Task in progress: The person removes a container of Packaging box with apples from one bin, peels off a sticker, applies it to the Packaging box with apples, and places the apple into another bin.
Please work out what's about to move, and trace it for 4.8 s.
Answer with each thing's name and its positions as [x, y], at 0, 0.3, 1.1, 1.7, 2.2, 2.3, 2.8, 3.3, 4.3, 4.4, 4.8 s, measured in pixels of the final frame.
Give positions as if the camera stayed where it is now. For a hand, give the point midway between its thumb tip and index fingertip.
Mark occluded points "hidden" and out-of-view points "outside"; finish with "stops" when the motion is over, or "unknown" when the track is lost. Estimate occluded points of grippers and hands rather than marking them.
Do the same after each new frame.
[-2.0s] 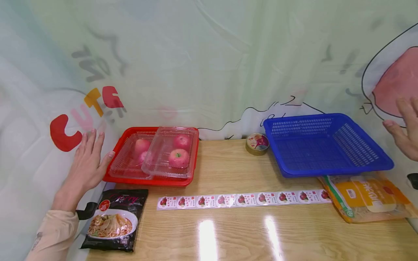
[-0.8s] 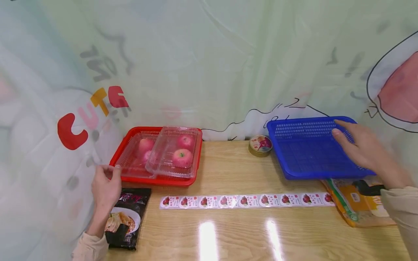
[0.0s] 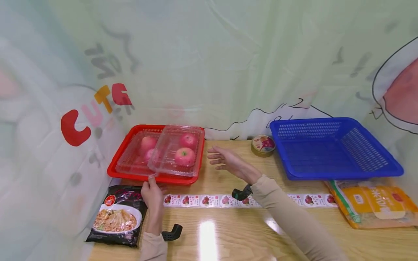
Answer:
clear plastic box with two red apples: [178, 150] [178, 150] [177, 150] [178, 144] [181, 143] [184, 143] [215, 144] [235, 158] [239, 162] stops
right hand: [221, 149] [209, 148] [201, 149] [200, 141] [206, 145] [211, 144] [239, 146] [243, 165] [244, 174] [245, 176] [245, 180]

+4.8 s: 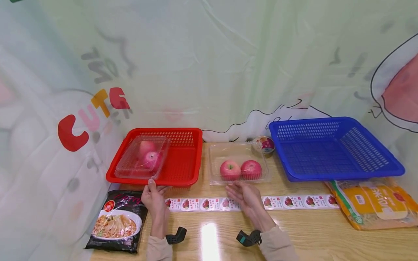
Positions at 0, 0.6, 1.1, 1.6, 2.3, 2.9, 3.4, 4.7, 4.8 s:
long strip of fruit stickers: [236, 204] [236, 204] [236, 204] [236, 204] [246, 200] [246, 200] [241, 200] [243, 194] [243, 193]
white sticker with red fruit picture: hidden hidden hidden hidden [182, 197] [173, 198] [172, 194] stops
left hand: [164, 177] [166, 176] [167, 182] [169, 195] [178, 191] [178, 192] [178, 193] [180, 197] [181, 197]
right hand: [245, 182] [245, 182] [241, 186] [215, 202] [210, 206] [209, 205] [192, 200] [182, 195] [183, 196]

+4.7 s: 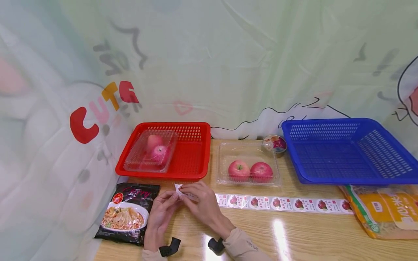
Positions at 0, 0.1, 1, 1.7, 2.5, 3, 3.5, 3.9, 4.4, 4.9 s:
long strip of fruit stickers: [259, 202] [259, 202] [260, 202] [260, 205] [266, 209] stops
white sticker with red fruit picture: [179, 190] [179, 190] [187, 188] [196, 183] [200, 190] [205, 189] [216, 181] [224, 180] [233, 169] [246, 155]
left hand: [187, 194] [188, 194] [185, 194] [183, 197] [207, 187] [214, 187] [218, 182] [226, 180] [236, 169] [247, 156]
right hand: [190, 193] [190, 193] [200, 188] [210, 182] [214, 190] [218, 192] [236, 175] [242, 178] [253, 169] [264, 157]

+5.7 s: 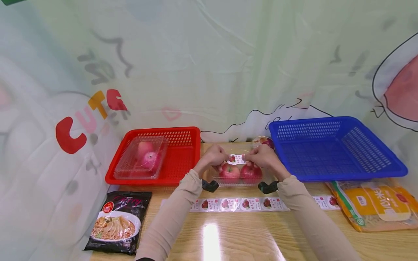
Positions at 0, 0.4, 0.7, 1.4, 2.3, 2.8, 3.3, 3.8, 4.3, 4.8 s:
clear plastic box with two red apples: [238, 165] [238, 165] [238, 165] [238, 165] [238, 165] [238, 165] [238, 165] [239, 166] [238, 164] [248, 162]
white sticker with red fruit picture: [236, 159] [236, 160] [236, 161] [237, 161] [237, 160] [237, 160] [237, 160] [237, 160] [237, 159] [245, 151]
left hand: [237, 160] [237, 161] [236, 162] [239, 163] [235, 176] [239, 186] [235, 179] [237, 174] [238, 169] [240, 162]
right hand: [255, 160] [255, 161] [255, 159] [256, 157] [350, 151] [386, 169] [382, 176] [375, 178] unknown

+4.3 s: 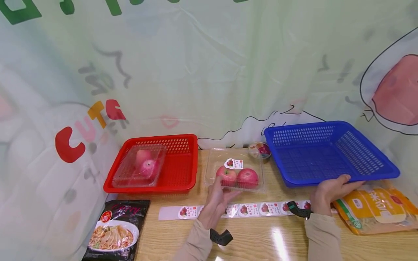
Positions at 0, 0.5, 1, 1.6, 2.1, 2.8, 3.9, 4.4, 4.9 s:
clear plastic box with two red apples: [235, 169] [243, 166] [285, 151] [310, 145] [322, 149] [329, 156] [338, 155] [334, 155] [334, 155]
white sticker with red fruit picture: [234, 164] [241, 155] [280, 138] [309, 134] [321, 139] [330, 148] [339, 147] stops
left hand: [235, 174] [237, 166] [268, 148] [296, 139] [308, 141] [317, 149] [319, 146] [278, 134] [212, 162]

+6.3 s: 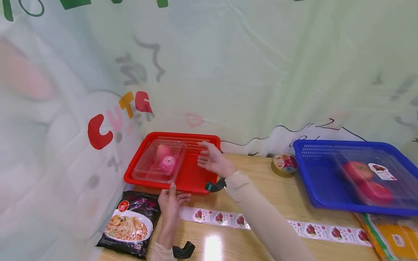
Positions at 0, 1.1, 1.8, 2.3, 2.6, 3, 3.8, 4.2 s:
clear plastic box with two pink apples: [160, 161] [159, 161] [162, 155] [183, 146] [209, 149] [242, 158] [266, 175] [260, 178]
right hand: [210, 147] [186, 153] [186, 146] [210, 143] [241, 145] [268, 158] [288, 185] [285, 188]

